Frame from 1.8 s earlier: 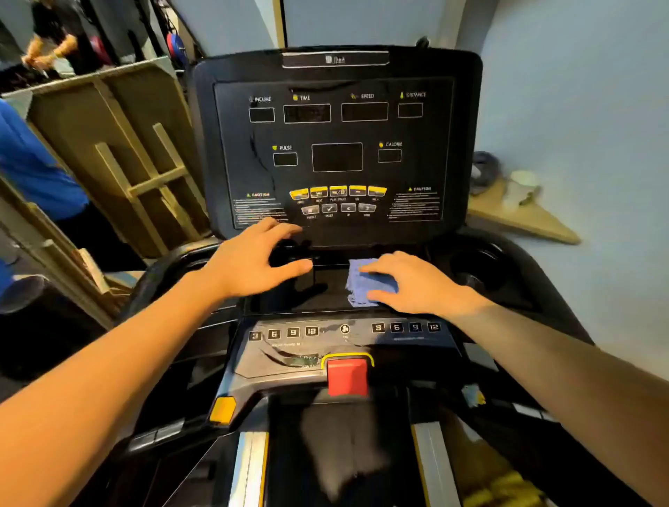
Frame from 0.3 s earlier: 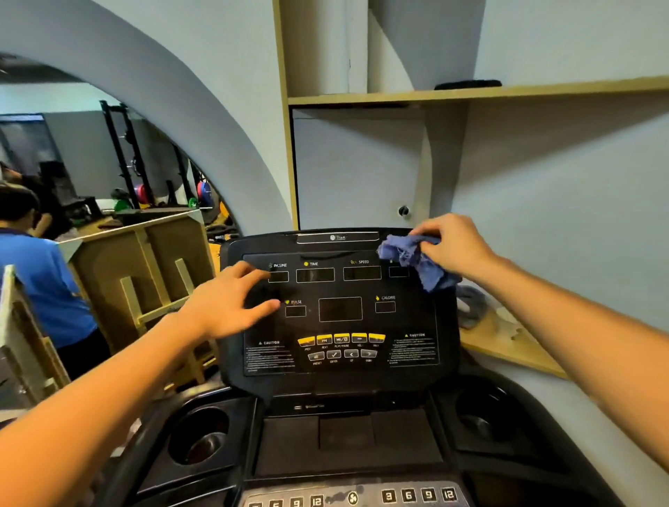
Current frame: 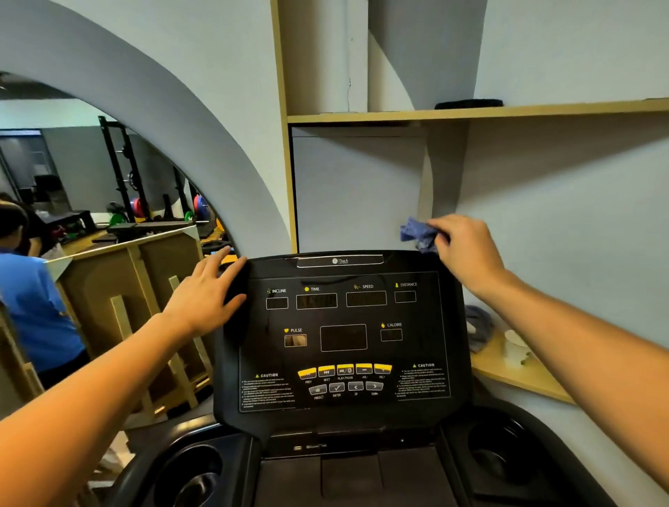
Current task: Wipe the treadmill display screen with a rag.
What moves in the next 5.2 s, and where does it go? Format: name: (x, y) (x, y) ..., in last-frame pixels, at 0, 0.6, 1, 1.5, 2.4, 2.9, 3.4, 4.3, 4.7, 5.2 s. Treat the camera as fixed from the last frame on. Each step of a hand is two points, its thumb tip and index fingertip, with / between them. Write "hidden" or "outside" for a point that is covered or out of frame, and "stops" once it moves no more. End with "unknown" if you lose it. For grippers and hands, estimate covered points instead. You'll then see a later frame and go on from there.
blue rag: (421, 234) (421, 271) (398, 272) (282, 278) (283, 395) (379, 380) (422, 283) (426, 394) (425, 358) (363, 263)
left hand: (243, 297)/(242, 256) (245, 292)/(245, 253) (226, 285)/(233, 252) (206, 279)/(231, 255) (227, 281)/(233, 254) stops
right hand: (444, 236)/(430, 226) (406, 288)/(412, 256) (377, 287)/(388, 257) (253, 301)/(267, 267) (274, 433)/(272, 388) (387, 406)/(374, 366) (417, 301)/(414, 269) (419, 424)/(415, 390) (413, 373)/(416, 337) (339, 280)/(354, 250)

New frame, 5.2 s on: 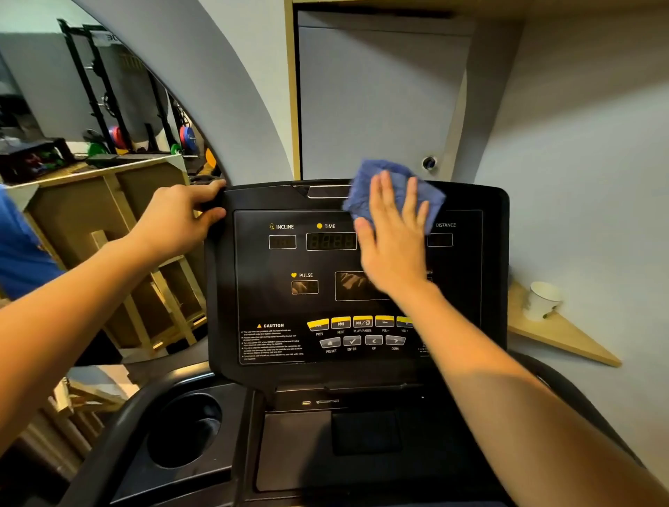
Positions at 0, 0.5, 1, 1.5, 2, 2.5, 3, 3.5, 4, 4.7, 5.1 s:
blue rag: (392, 195) (319, 328) (370, 245) (298, 336) (447, 289) (490, 210) (332, 189) (233, 207) (229, 316) (260, 369) (301, 362)
left hand: (219, 213)/(223, 176) (220, 214)/(224, 177) (219, 213)/(222, 178) (219, 213)/(224, 176) (218, 212)/(222, 175) (215, 212)/(221, 174) (192, 218)/(207, 180) (177, 177)/(212, 203) (200, 191)/(210, 195) (228, 218)/(210, 179) (228, 222)/(208, 180)
right hand: (361, 215)/(380, 178) (316, 368)/(315, 320) (334, 275)/(361, 235) (292, 382)/(295, 327) (419, 316)/(440, 278) (452, 213)/(491, 193) (287, 198)/(326, 171) (187, 247)/(215, 200) (194, 364)/(214, 311) (251, 418)/(259, 370) (306, 405)/(304, 365)

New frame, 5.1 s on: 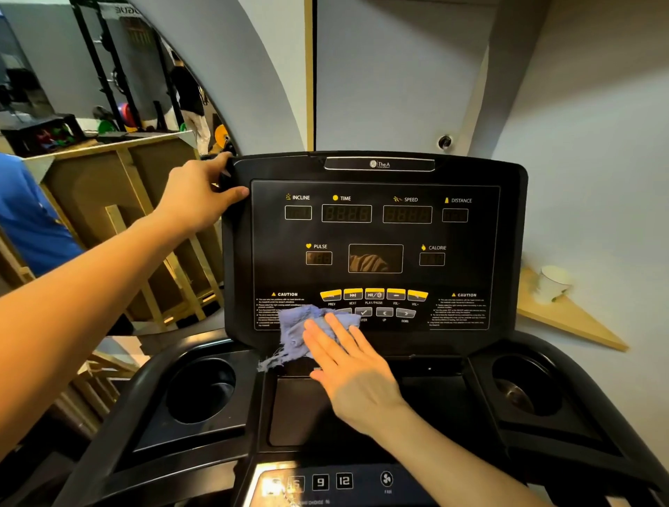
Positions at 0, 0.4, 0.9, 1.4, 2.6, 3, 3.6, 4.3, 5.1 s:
blue rag: (314, 330) (402, 332) (475, 331) (490, 237) (304, 177) (275, 187) (268, 286) (285, 313) (360, 316)
right hand: (318, 370)/(316, 334) (413, 369)/(405, 332) (489, 359)/(478, 331) (490, 257)/(493, 224) (284, 205)/(297, 168) (257, 228)/(265, 189) (259, 326)/(264, 284) (287, 346)/(282, 309) (366, 349)/(358, 315)

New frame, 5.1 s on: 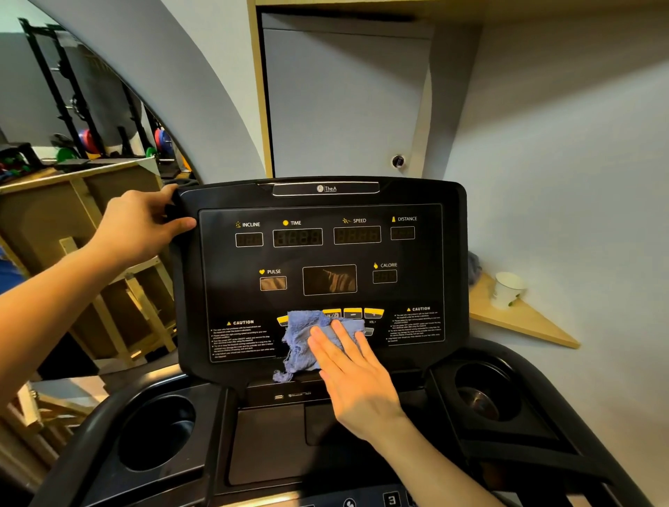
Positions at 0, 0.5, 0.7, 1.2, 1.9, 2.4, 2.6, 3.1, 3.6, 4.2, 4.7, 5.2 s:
blue rag: (319, 338) (377, 334) (400, 332) (414, 328) (426, 232) (416, 206) (395, 202) (325, 203) (259, 210) (222, 249) (232, 298) (267, 333)
right hand: (326, 372)/(316, 337) (389, 365)/(377, 332) (409, 360)/(398, 331) (423, 353)/(411, 318) (427, 260)/(423, 227) (406, 230)/(418, 200) (382, 227)/(397, 197) (304, 232)/(324, 198) (242, 244)/(256, 205) (206, 288)/(213, 243) (231, 340)/(226, 299) (274, 372)/(266, 330)

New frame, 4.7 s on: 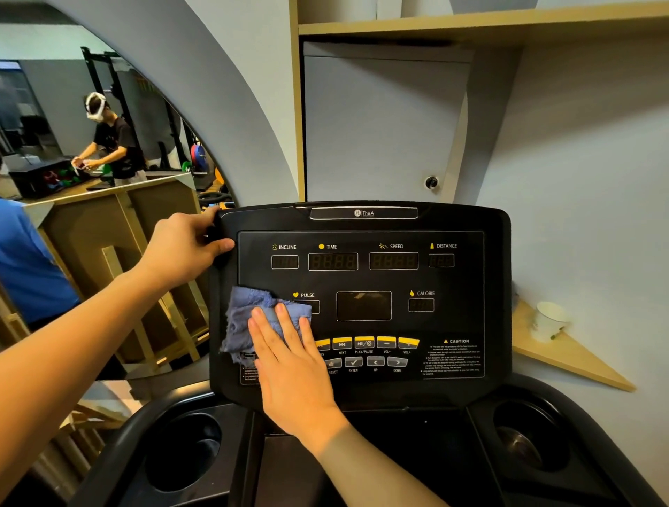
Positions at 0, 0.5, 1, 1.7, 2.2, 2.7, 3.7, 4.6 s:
blue rag: (264, 320) (298, 357) (339, 359) (405, 348) (426, 266) (377, 236) (372, 341) (299, 220)
right hand: (262, 363)/(259, 320) (303, 399)/(296, 354) (351, 397)/(340, 357) (414, 385)/(402, 344) (423, 300)/(424, 262) (364, 267)/(373, 230) (380, 376)/(367, 338) (284, 254)/(291, 215)

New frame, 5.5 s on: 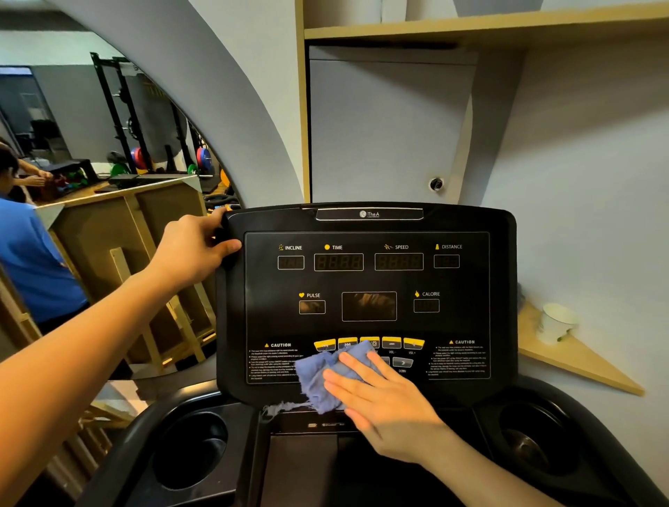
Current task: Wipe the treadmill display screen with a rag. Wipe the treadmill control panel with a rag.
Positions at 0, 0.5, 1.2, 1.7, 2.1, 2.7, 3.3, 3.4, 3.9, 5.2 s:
blue rag: (334, 374) (424, 371) (468, 277) (356, 215) (289, 231) (274, 362) (294, 218) (278, 216) (259, 320) (507, 447)
left hand: (237, 245)/(222, 206) (237, 244)/(223, 206) (237, 244)/(223, 207) (236, 244)/(220, 203) (236, 244)/(220, 205) (236, 245)/(220, 206) (236, 243)/(222, 204) (235, 243)/(225, 209) (229, 250)/(223, 201) outside/(293, 503)
right hand: (349, 409)/(331, 379) (440, 400)/(422, 367) (467, 306)/(464, 272) (338, 242)/(349, 206) (282, 273)/(282, 225) (291, 383)/(272, 351) (291, 254)/(289, 210) (272, 253)/(271, 207) (285, 350)/(255, 321) (558, 498)/(529, 453)

